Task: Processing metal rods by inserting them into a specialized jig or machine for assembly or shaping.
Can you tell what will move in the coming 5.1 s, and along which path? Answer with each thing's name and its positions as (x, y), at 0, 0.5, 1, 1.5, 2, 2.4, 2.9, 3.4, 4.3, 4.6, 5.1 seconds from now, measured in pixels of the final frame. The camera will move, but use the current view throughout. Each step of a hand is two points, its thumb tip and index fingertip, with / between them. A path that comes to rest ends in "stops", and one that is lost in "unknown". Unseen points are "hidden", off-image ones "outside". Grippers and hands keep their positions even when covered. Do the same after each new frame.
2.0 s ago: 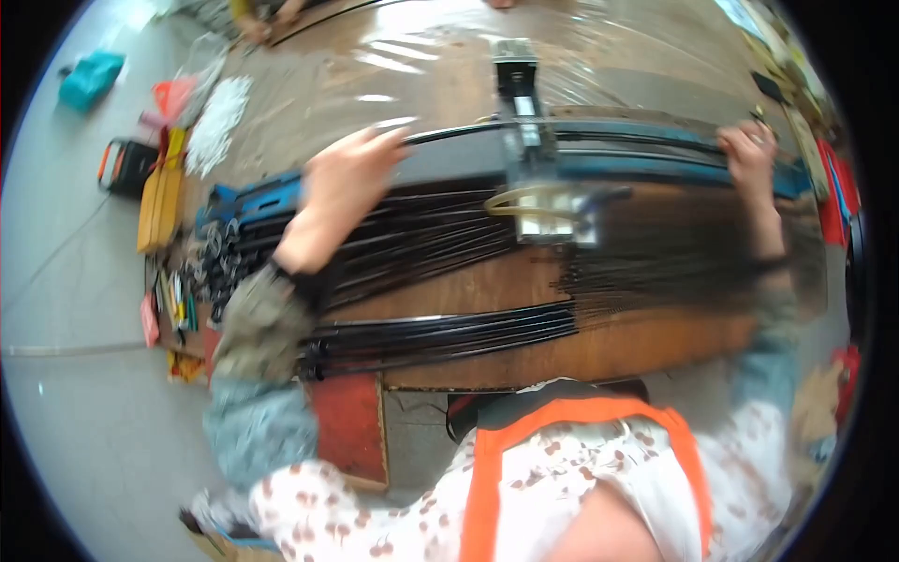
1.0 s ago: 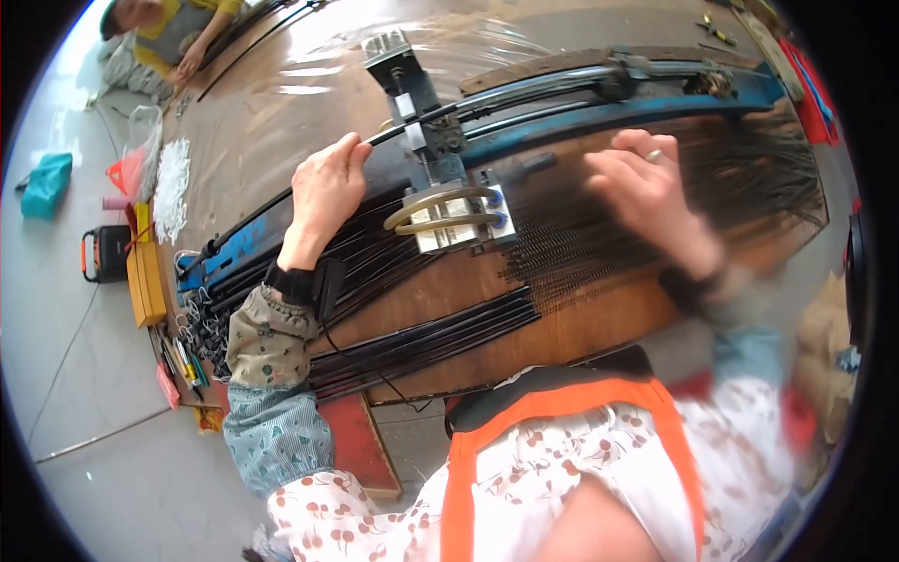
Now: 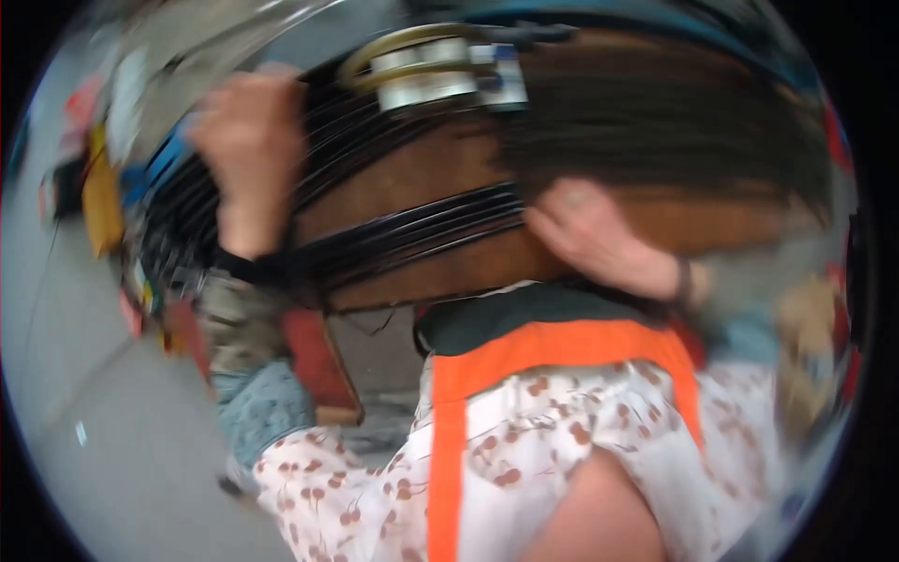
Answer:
black umbrella shaft rod: (239, 70) outside outside outside outside hidden hidden hidden hidden hidden hidden
black umbrella shaft rod: hidden (343, 191) (351, 4) (98, 56) (112, 201) (116, 168) (232, 49) (235, 43) (268, 21) (257, 29) (206, 15)
long coil spring: hidden (659, 113) (696, 94) outside hidden outside outside outside outside outside outside
left hand: (287, 95)/(283, 87) (398, 168)/(423, 130) (445, 13)/outside (113, 30)/(106, 31) (117, 170)/(111, 160) (139, 125)/(134, 107) outside outside/(315, 5) outside outside outside
right hand: (549, 229)/(542, 217) (618, 114)/(611, 115) (598, 45)/(618, 4) outside outside outside outside (669, 39)/(663, 7) (626, 62)/(623, 51) (642, 94)/(638, 80) outside

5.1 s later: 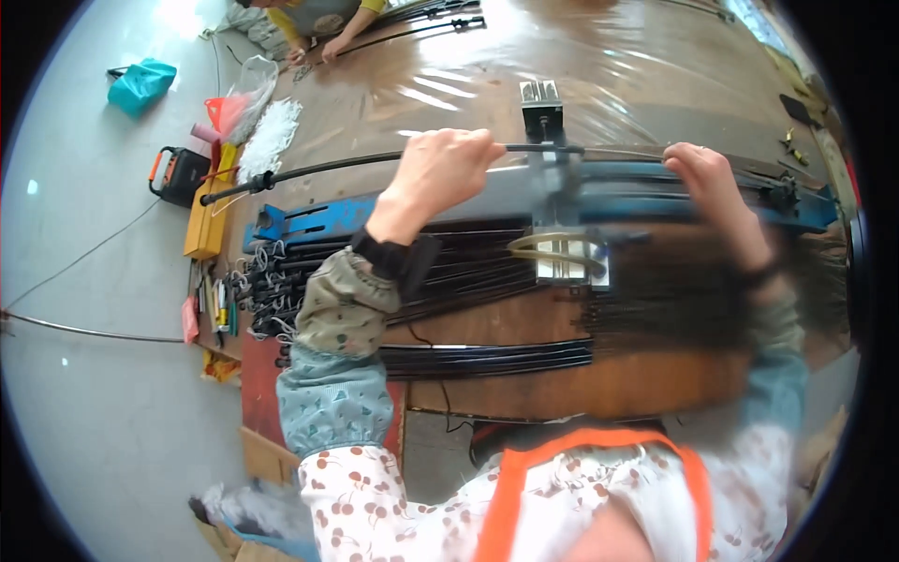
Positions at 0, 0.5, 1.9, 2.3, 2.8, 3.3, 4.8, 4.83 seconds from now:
black umbrella shaft rod: (386, 156) (320, 214) (264, 210) (241, 260) (256, 252) (404, 183) (419, 193) (414, 192)
long coil spring: (667, 155) (612, 149) (568, 42) outside (491, 122) (655, 161) hidden hidden
black machine valve lever: (629, 237) (629, 237) (629, 237) (629, 237) (629, 237) (629, 237) (616, 226) (613, 223)
left hand: (489, 150)/(472, 154) (394, 180)/(377, 209) (309, 175)/(305, 151) (255, 235)/(247, 212) (277, 228)/(274, 207) (498, 175)/(485, 173) (489, 184)/(479, 187) (486, 183)/(476, 186)
right hand: (657, 158)/(654, 146) (609, 154)/(614, 153) (678, 166)/(668, 163) (510, 155)/(513, 149) (567, 140)/(568, 140) (737, 172)/(736, 169) (625, 240)/(623, 222) (629, 237)/(627, 219)

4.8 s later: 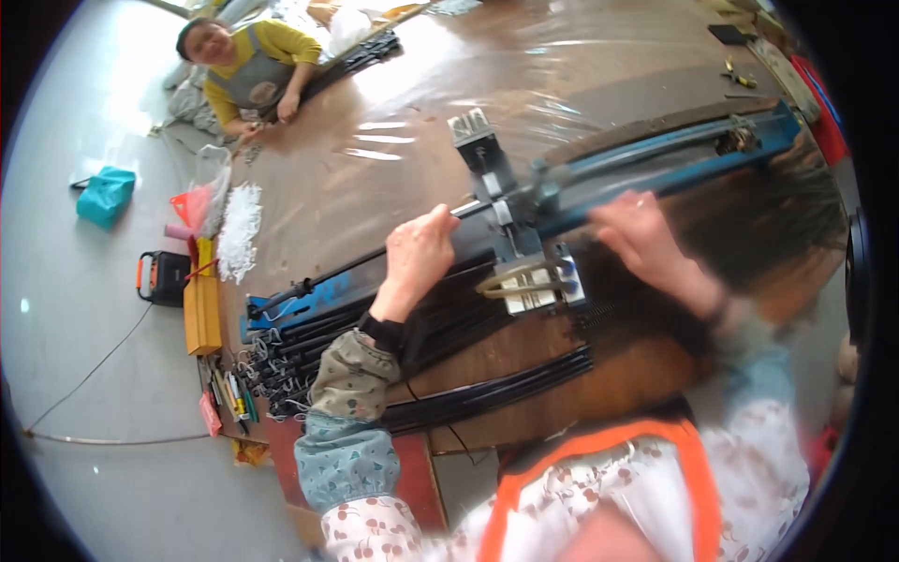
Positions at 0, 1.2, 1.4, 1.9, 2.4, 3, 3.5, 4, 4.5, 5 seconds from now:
black umbrella shaft rod: (384, 250) (383, 248) (378, 245) (391, 249) (385, 249) (384, 246) (385, 246) (382, 251) (375, 253) (194, 338)
long coil spring: hidden hidden hidden hidden hidden (599, 165) (599, 165) (599, 164) (600, 163) (431, 227)
black machine valve lever: (583, 229) (587, 240) (588, 231) (596, 244) (592, 239) (595, 239) (593, 238) (596, 241) (583, 240) (583, 240)
left hand: (451, 222)/(441, 228) (442, 217)/(429, 225) (443, 220)/(434, 228) (461, 218)/(448, 226) (444, 218)/(431, 226) (456, 214)/(439, 223) (454, 213)/(438, 221) (445, 220)/(431, 229) (451, 220)/(438, 227) (233, 292)/(225, 306)
right hand: (604, 234)/(598, 217) (616, 236)/(613, 228) (616, 233)/(613, 224) (642, 231)/(638, 224) (621, 241)/(618, 231) (632, 235)/(628, 225) (631, 244)/(627, 237) (621, 242)/(618, 234) (608, 181)/(606, 151) (429, 235)/(440, 225)

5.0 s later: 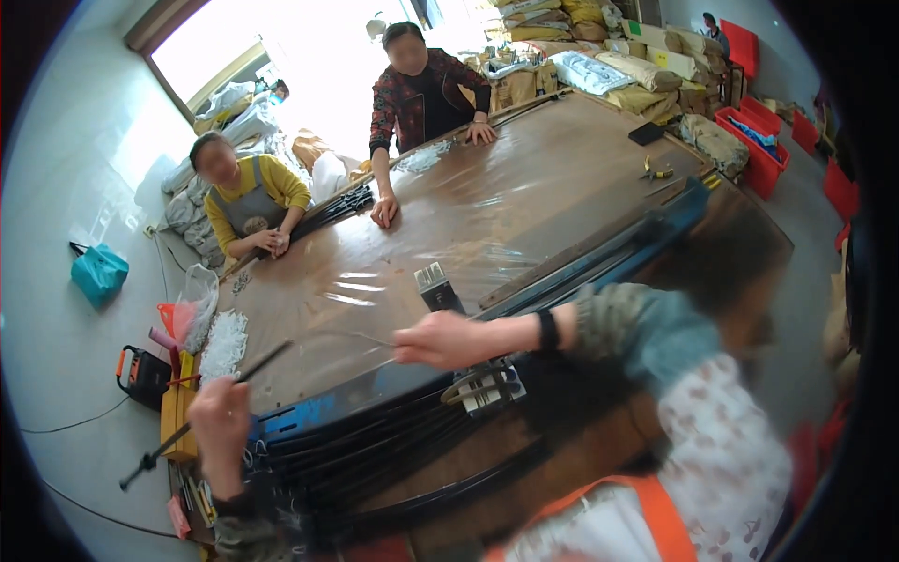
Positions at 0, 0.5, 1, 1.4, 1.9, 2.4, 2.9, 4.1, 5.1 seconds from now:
black umbrella shaft rod: (204, 414) (356, 491) (405, 458) (262, 477) (188, 522) (228, 531) stops
long coil spring: (407, 348) (606, 330) (603, 382) (545, 420) (549, 414) (587, 409) (607, 424) (581, 422) (581, 390)
left hand: (246, 385)/(235, 397) (391, 465)/(375, 475) (478, 440)/(484, 412) (317, 476)/(325, 466) (191, 533)/(188, 532) (168, 503)/(165, 490) (132, 479)/(110, 443) unknown
right hand: (405, 356)/(414, 350) (660, 287)/(663, 287) (543, 423)/(524, 400) (543, 402)/(536, 401) (549, 408)/(548, 404) (541, 430)/(538, 421) (552, 443)/(547, 432) (553, 448)/(539, 438) (519, 419)/(511, 413)

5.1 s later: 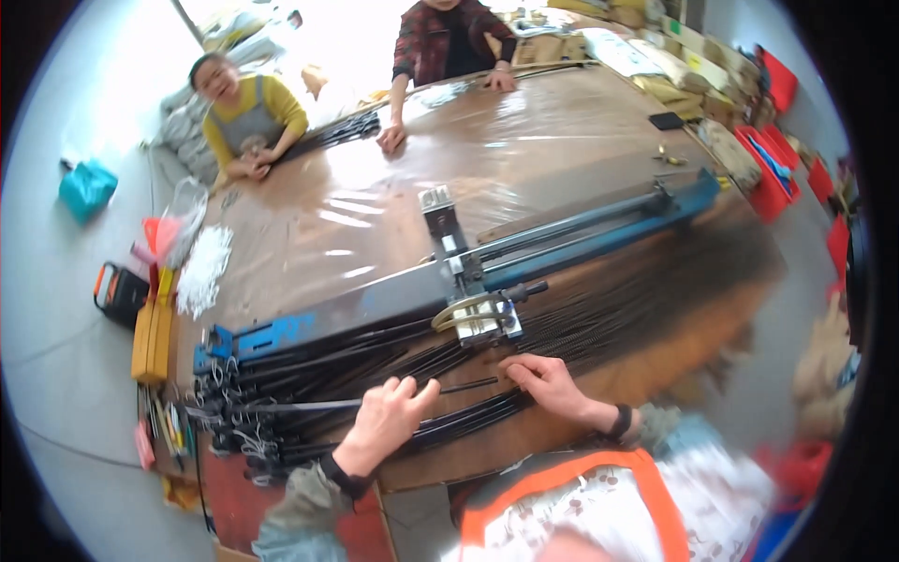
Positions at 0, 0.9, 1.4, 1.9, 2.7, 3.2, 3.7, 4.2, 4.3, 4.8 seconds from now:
black umbrella shaft rod: (351, 403) (441, 306) (515, 234) (492, 257) (417, 281) (415, 282) (426, 284) (315, 299) (286, 327) (257, 359)
long coil spring: (583, 348) (640, 305) (643, 270) (650, 277) (565, 240) (566, 237) (560, 234) (500, 96) (457, 117) (401, 195)
left hand: (414, 404)/(433, 382) (447, 316)/(465, 286) (501, 264)/(535, 239) (466, 282)/(512, 252) (404, 293)/(411, 265) (393, 289)/(404, 258) (398, 294)/(410, 264) (315, 275)/(321, 242) (287, 304)/(288, 271) (271, 339)/(271, 314)
right hand: (511, 368)/(503, 360) (591, 313)/(594, 286) (587, 259)/(592, 227) (581, 275)/(581, 249) (622, 292)/(622, 281) (626, 301)/(622, 291) (608, 309)/(605, 292) (499, 243)/(497, 237) (457, 240)/(456, 233) (445, 261)/(457, 258)

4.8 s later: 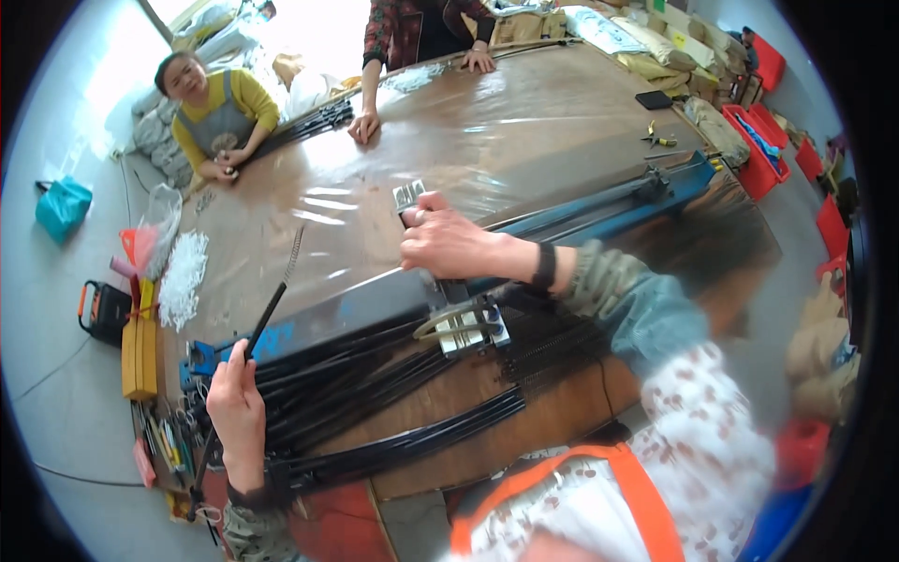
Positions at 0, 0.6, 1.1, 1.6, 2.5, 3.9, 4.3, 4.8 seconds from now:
black umbrella shaft rod: (228, 393) (299, 306) (307, 309) (359, 281) (299, 276) (284, 226) stops
black umbrella shaft rod: hidden hidden hidden hidden hidden (393, 418) (408, 411) (487, 389)
long coil spring: (365, 197) (538, 217) (534, 213) (556, 194) hidden hidden hidden hidden
long coil spring: hidden hidden hidden hidden hidden (591, 287) (597, 293) (639, 272)
left hand: (245, 363)/(241, 338) (400, 266)/(393, 267) (396, 267)/(388, 267) (369, 271)/(368, 268) (325, 282)/(318, 262) (464, 393)/(466, 367) (495, 381)/(498, 356) (554, 361)/(546, 358)
right hand: (417, 263)/(430, 259) (615, 187)/(614, 186) (612, 185)/(610, 182) (556, 248)/(558, 238) (522, 324)/(521, 275) (531, 356)/(521, 343) (567, 336)/(564, 325) (613, 315)/(617, 302)

